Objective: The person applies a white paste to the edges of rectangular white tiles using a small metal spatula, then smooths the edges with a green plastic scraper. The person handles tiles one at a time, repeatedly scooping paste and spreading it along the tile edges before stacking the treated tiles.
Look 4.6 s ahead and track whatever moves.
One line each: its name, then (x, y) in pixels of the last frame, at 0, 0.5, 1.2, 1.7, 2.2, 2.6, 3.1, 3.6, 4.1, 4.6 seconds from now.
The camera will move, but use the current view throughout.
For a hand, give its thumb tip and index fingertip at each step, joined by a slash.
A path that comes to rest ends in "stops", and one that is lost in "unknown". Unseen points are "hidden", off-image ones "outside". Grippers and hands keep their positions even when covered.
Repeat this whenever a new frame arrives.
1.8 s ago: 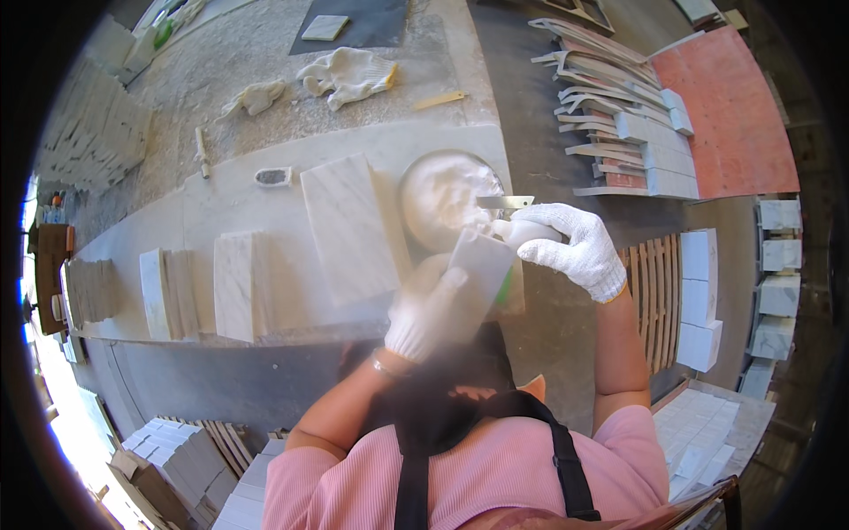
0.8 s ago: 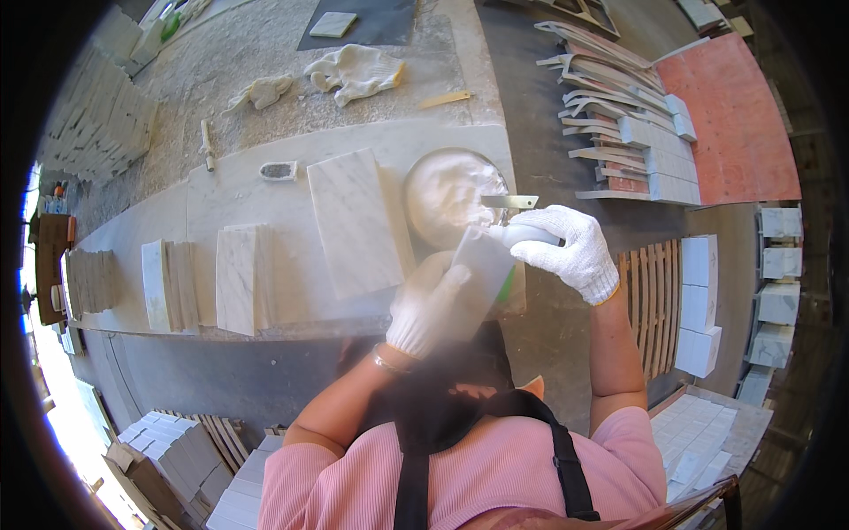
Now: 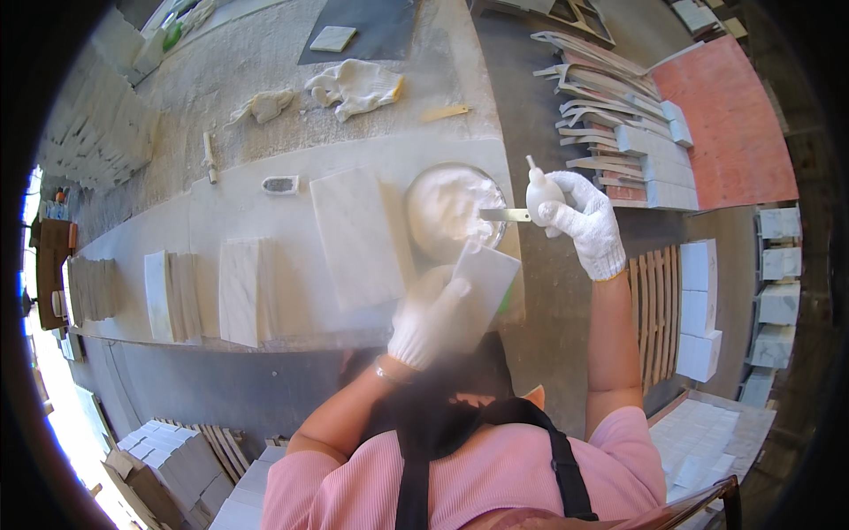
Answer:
small white squeeze bottle: (543, 196) (483, 152) (481, 150) (481, 150) (481, 150) (481, 150) (481, 150) (525, 150) (522, 245) (523, 247)
left hand: (466, 282)/(462, 272) (464, 275)/(482, 274) (464, 282)/(457, 268) (464, 282)/(459, 266) (464, 280)/(459, 267) (465, 280)/(461, 267) (468, 279)/(468, 273) stops
right hand: (539, 205)/(537, 180) (487, 164)/(484, 141) (520, 209)/(518, 194) (511, 212)/(504, 200) (525, 232)/(516, 215) (530, 226)/(525, 208) (512, 172)/(524, 156) (518, 161)/(518, 149) (518, 263)/(514, 230) (517, 261)/(513, 235)

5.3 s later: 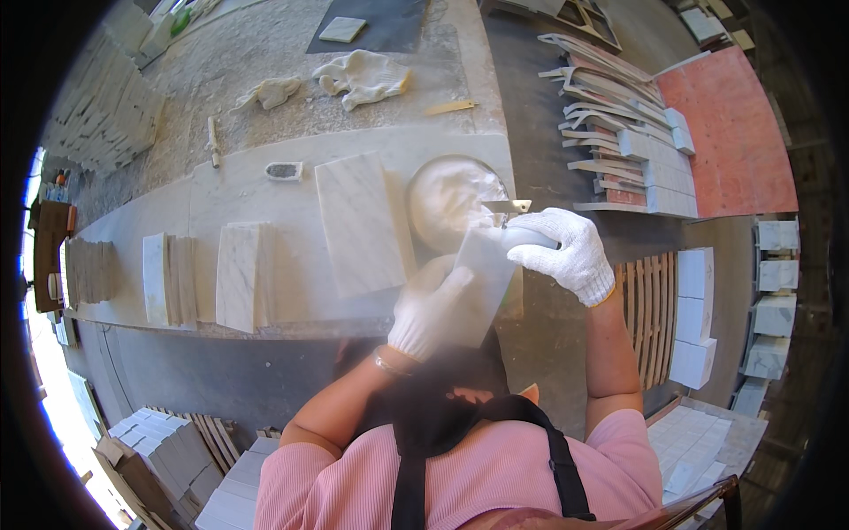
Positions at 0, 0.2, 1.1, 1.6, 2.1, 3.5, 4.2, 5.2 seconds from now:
white marble tile: (476, 286) (476, 286) (482, 293) (462, 315) (435, 335) (496, 305) stops
small white squeeze bottle: (525, 240) (525, 239) (484, 143) stops
small metal spatula blade: (507, 205) (507, 205) (507, 205) (507, 205) (504, 204) (543, 294) (516, 289) (529, 287)
left hand: (468, 271)/(466, 264) (469, 271)/(466, 264) (459, 265)/(477, 266) (445, 293)/(450, 290) (429, 322)/(425, 309) (471, 323)/(509, 295) (470, 331)/(497, 289) (474, 330)/(492, 290)
right hand: (515, 259)/(515, 228) (517, 255)/(514, 229) (479, 147)/(481, 135) (543, 216)/(547, 199) (516, 212)/(515, 194) (557, 300)/(555, 294) (534, 288)/(529, 277) (550, 297)/(548, 283)

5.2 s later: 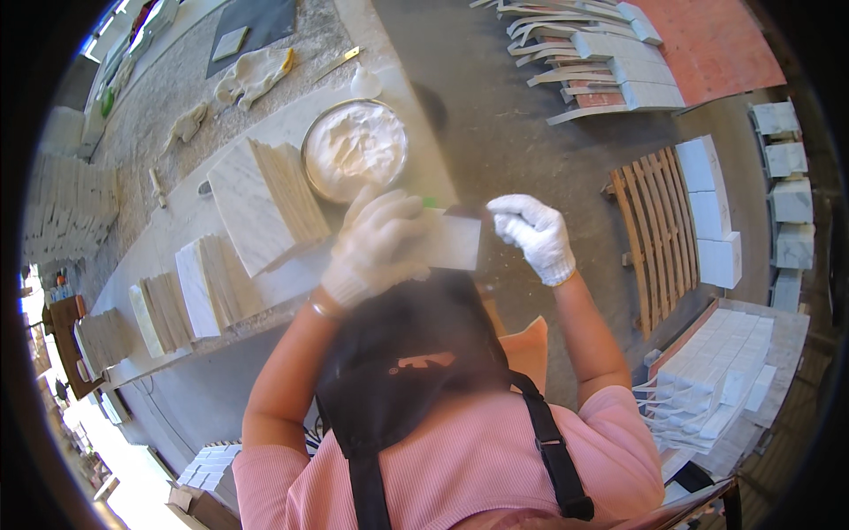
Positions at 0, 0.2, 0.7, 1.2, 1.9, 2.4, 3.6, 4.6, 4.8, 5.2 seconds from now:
white marble tile: (432, 241) (434, 237) (433, 239) (431, 239) (422, 231) (356, 262) (418, 259) (410, 226) (413, 225) (415, 221)
small metal spatula blade: (470, 211) (487, 200) (464, 224) (460, 220) (526, 220) hidden hidden (388, 230) (404, 233) (418, 223)
green scraper block: (428, 203) (428, 203) (428, 203) (428, 203) (428, 203) (428, 203) (284, 117) stops
left hand: (422, 274)/(421, 225) (422, 273)/(421, 225) (421, 273)/(421, 227) (419, 272)/(420, 227) (441, 249)/(447, 229) (334, 286)/(330, 262) (400, 268)/(398, 247) (409, 234)/(409, 211) (416, 231)/(412, 209) (410, 227)/(416, 209)
right hand: (502, 216)/(492, 201) (511, 205)/(497, 192) (488, 219)/(479, 208) (483, 228)/(478, 216) (527, 228)/(524, 221) (435, 254)/(428, 252) (291, 113)/(293, 101) (427, 211)/(400, 200) (440, 213)/(417, 206) (455, 215)/(437, 202)

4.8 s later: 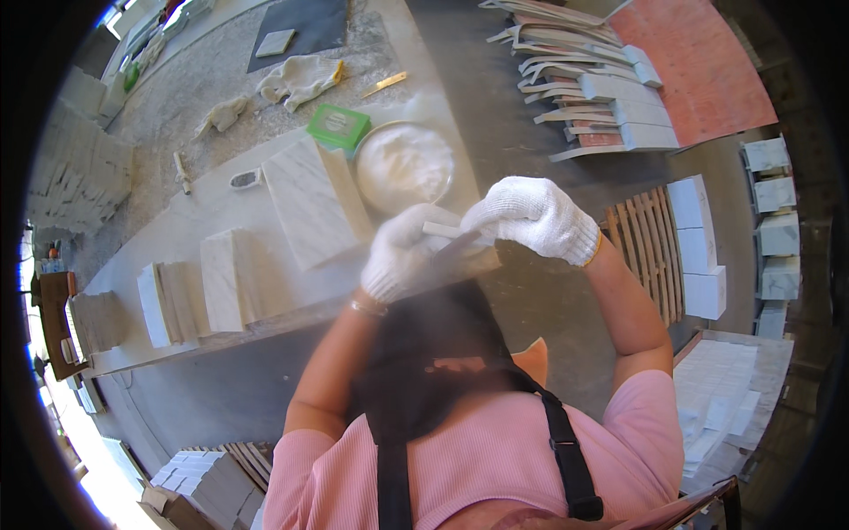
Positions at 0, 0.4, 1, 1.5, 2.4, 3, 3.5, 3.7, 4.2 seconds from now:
small metal spatula blade: (455, 245) (465, 238) (470, 221) (477, 219) (500, 217) (517, 240) (492, 246) (496, 233) (525, 235)
left hand: (458, 246)/(457, 226) (451, 242)/(459, 227) (456, 239)/(451, 222) (452, 245)/(458, 224) (453, 240)/(454, 211) (493, 249)/(494, 215) (460, 274)/(461, 228) (459, 273)/(460, 229) (459, 260)/(462, 234)
right hand: (488, 230)/(469, 223) (499, 234)/(483, 221) (501, 238)/(488, 215) (496, 248)/(489, 223) (518, 249)/(517, 220) (528, 256)/(526, 238) (507, 259)/(501, 238) (508, 253)/(504, 233) (534, 254)/(531, 235)

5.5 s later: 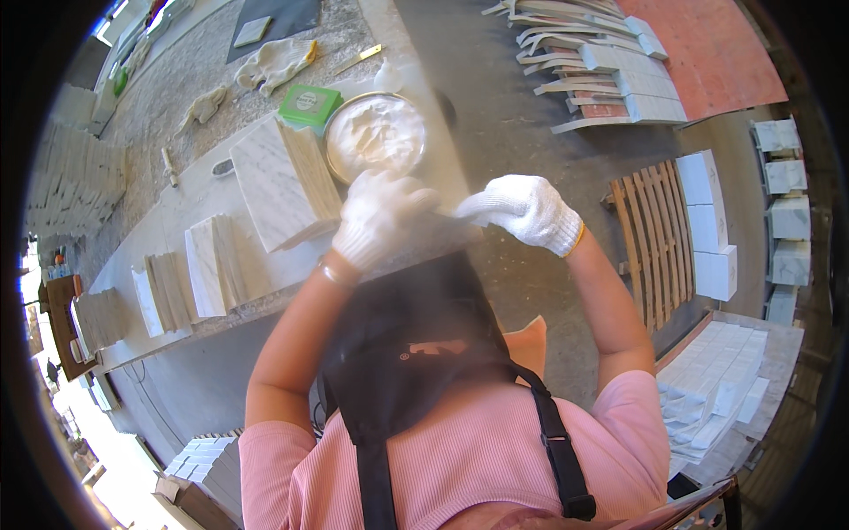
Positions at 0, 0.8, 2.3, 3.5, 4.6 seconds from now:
white marble tile: (435, 229) (439, 226) (445, 221) (447, 227) (470, 223)
small metal spatula blade: (450, 216) (468, 211) (488, 200) (532, 217) (534, 236)
left hand: (454, 234)/(423, 213) (425, 215)/(433, 202) (447, 223)/(428, 207) (437, 218)/(428, 209) (493, 206)/(494, 218)
right hand: (486, 217)/(465, 208) (501, 219)/(486, 199) (502, 231)/(507, 199) (540, 240)/(546, 206) (545, 268)/(556, 225)

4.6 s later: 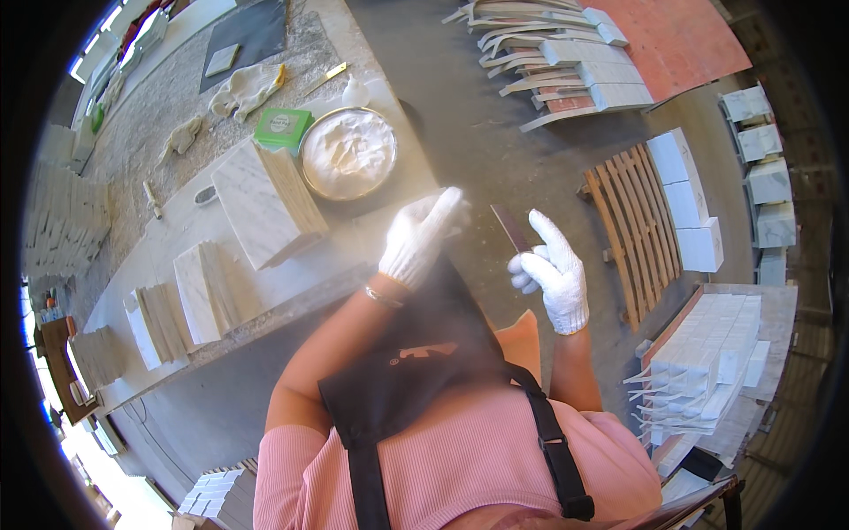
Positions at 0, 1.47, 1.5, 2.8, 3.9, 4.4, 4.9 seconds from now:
white marble tile: (447, 224) (414, 234) (414, 235) (422, 227) stops
green scraper block: (283, 129) (266, 129) (267, 128) (464, 203) (465, 205) (463, 192) (473, 203)
left hand: (467, 205)/(470, 217) (430, 252)/(420, 209) (430, 253)/(420, 210) (422, 259)/(420, 216) stops
right hand: (525, 259)/(530, 217) (292, 132)/(288, 107) (292, 135)/(285, 111) (457, 202)/(473, 170) (458, 206)/(472, 173) (455, 198)/(472, 166) (471, 197)/(475, 172)

